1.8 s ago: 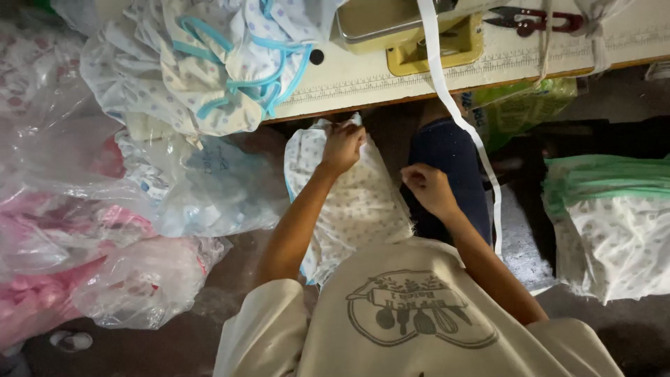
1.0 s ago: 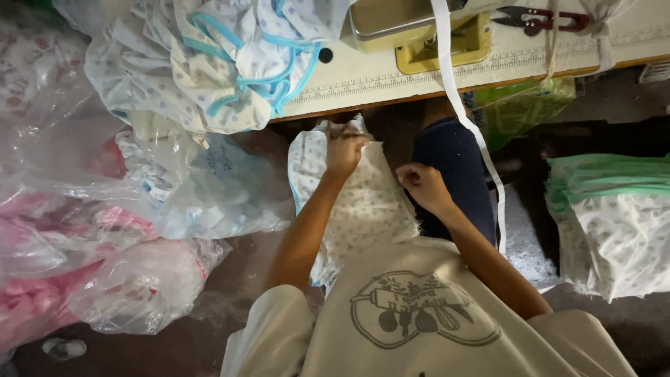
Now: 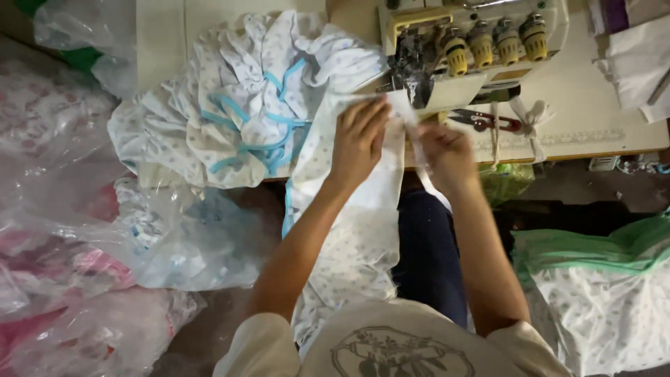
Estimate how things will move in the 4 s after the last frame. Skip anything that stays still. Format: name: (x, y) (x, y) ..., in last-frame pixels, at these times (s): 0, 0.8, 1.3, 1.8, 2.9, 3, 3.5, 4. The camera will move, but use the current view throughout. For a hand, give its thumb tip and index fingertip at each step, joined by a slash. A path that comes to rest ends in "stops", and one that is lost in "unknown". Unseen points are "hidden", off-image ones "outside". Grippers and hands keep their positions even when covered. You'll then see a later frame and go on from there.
white dotted garment with blue trim: (351, 194) (355, 176) (357, 167) (349, 118) (328, 141) (332, 137) (327, 87) (322, 66)
white elastic band: (419, 152) (403, 184) (410, 180) (410, 145) (408, 171) (407, 168) (406, 117) (418, 172)
left hand: (385, 122)/(392, 107) (315, 203)/(294, 202) (267, 214)/(265, 227) (234, 123)/(232, 137) (270, 221)/(267, 232) (261, 213)/(260, 223) (233, 119)/(228, 134) (304, 70)/(276, 51)
right hand: (420, 128)/(416, 138) (402, 266)/(407, 249) (414, 253)/(408, 256) (407, 173)/(402, 166) (409, 235)/(402, 233) (411, 227)/(403, 226) (405, 139)/(399, 134) (431, 254)/(425, 262)

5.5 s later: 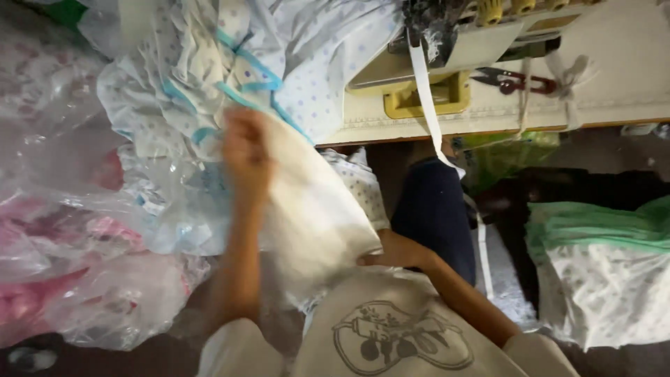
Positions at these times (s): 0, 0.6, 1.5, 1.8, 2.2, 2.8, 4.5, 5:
white dotted garment with blue trim: (309, 204) (355, 174) (365, 149) (363, 134) (359, 117) (343, 54) (315, 35) (314, 33)
white elastic band: (432, 126) (435, 136) (408, 144) (417, 153) (422, 144) (421, 132) (420, 111) (446, 143)
left hand: (263, 130)/(261, 117) (401, 77)/(412, 63) (331, 183)/(323, 161) (304, 190)/(296, 194) (252, 148)/(247, 155) (204, 46)/(202, 31) (239, 78)/(237, 73) (270, 58)/(260, 57)
right hand: (357, 263)/(358, 251) (433, 112)/(427, 121) (402, 208)/(407, 188) (418, 239)/(413, 240) (424, 203)/(420, 188) (423, 159)/(413, 165) (422, 141)/(414, 141) (482, 324)/(483, 335)

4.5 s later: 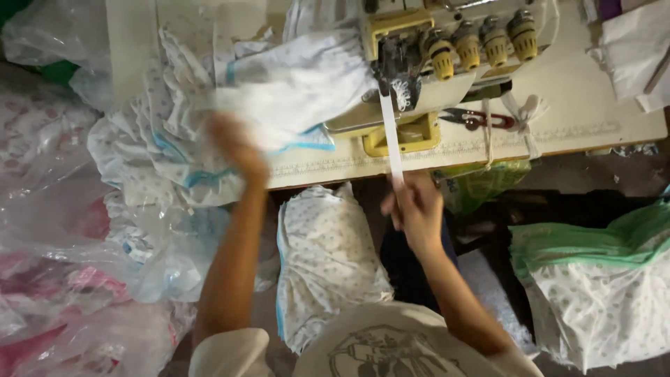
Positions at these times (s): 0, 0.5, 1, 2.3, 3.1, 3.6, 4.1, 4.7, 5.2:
white dotted garment with blue trim: (330, 260) (330, 260) (335, 264) (335, 199) (331, 178) (331, 171) (313, 131) (325, 128) (330, 153)
white elastic band: (394, 152) (426, 173) (438, 174) (424, 157) (385, 169) (399, 181) (392, 132) (398, 148) (399, 177)
left hand: (225, 130)/(224, 126) (254, 109)/(245, 108) (347, 217)/(347, 208) (378, 134)/(382, 117) (301, 205)/(298, 195) (257, 208)/(255, 219) (218, 105)/(215, 121) (314, 189)/(302, 182) (256, 206)/(257, 218)
right hand: (399, 178)/(392, 179) (480, 351)/(483, 363) (581, 241)/(592, 261) (425, 152)/(422, 162) (388, 231)/(387, 231) (407, 235)/(402, 221) (394, 154)/(394, 145) (401, 183)/(401, 176) (405, 228)/(397, 222)

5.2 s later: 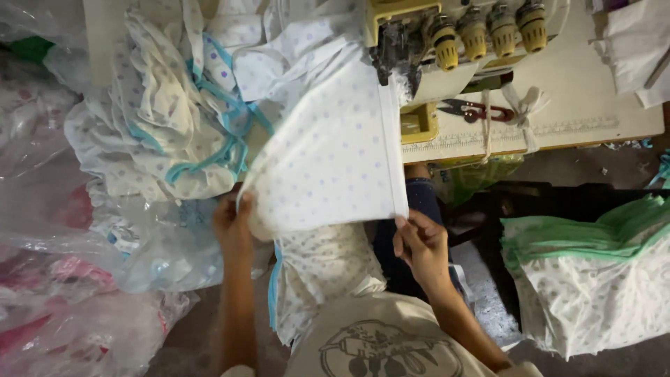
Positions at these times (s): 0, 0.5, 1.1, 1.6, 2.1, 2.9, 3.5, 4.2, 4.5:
white dotted garment with blue trim: (325, 141) (296, 93) (291, 48) (296, 56) (302, 66) (302, 66) (302, 66) (302, 66) hidden
white dotted garment with blue trim: (325, 272) (325, 272) (325, 272) (325, 272) (330, 253) (348, 201) (351, 206) (346, 170) (340, 162)
white elastic band: (396, 168) (387, 109) (418, 169) (395, 160) (400, 159) (410, 157) (398, 178) stops
left hand: (247, 195)/(248, 207) (203, 103)/(203, 117) (241, 63)/(219, 14) (275, 134)/(267, 123) (343, 199)/(343, 197) (363, 93)/(364, 87) (382, 114)/(385, 94) (283, 231)/(276, 240) (258, 217)/(254, 227)
right hand: (400, 219)/(392, 213) (387, 128)/(382, 126) (452, 293)/(457, 310) (525, 225)/(527, 231) unknown

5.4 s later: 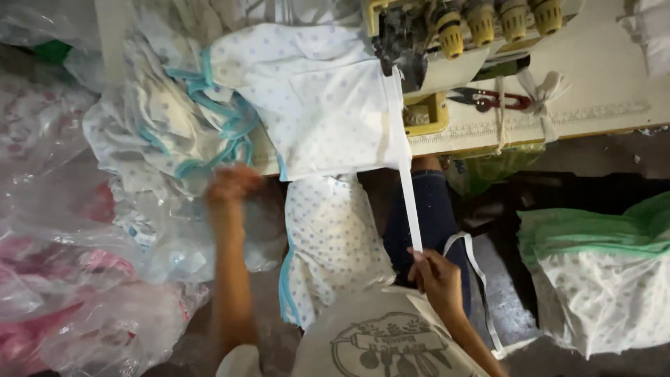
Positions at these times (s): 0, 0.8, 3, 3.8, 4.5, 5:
white dotted garment with blue trim: (314, 105) (324, 128) (311, 43) (311, 43) (311, 43) hidden
white dotted garment with blue trim: (330, 241) (330, 241) (344, 249) (339, 181) (340, 196) (342, 162)
white elastic band: (404, 173) (406, 155) hidden (414, 149) (395, 172) (388, 151)
left hand: (246, 177)/(248, 170) (253, 191)/(256, 202) (358, 203)/(358, 197) (363, 80)/(356, 70) (375, 105)/(373, 80) (312, 192)/(304, 185)
right hand: (418, 249)/(410, 245) (413, 205)/(404, 203) unknown

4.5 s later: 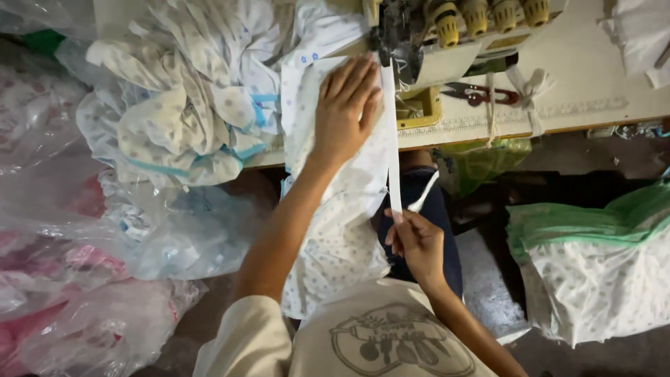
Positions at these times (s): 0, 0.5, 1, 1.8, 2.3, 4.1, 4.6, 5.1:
white dotted garment with blue trim: (340, 183) (339, 155) (326, 139) (306, 95) (314, 129) (261, 6) stops
white elastic band: (394, 162) (385, 145) (396, 154) (401, 159) (395, 159) (406, 136) stops
left hand: (378, 92)/(376, 68) (310, 182)/(302, 177) (243, 181)/(244, 187) (232, 165)/(230, 160) (278, 208)/(277, 215) unknown
right hand: (397, 217)/(387, 213) (383, 194)/(378, 191) (404, 209)/(401, 191) (415, 228)/(406, 228) (396, 217)/(391, 219) outside outside outside

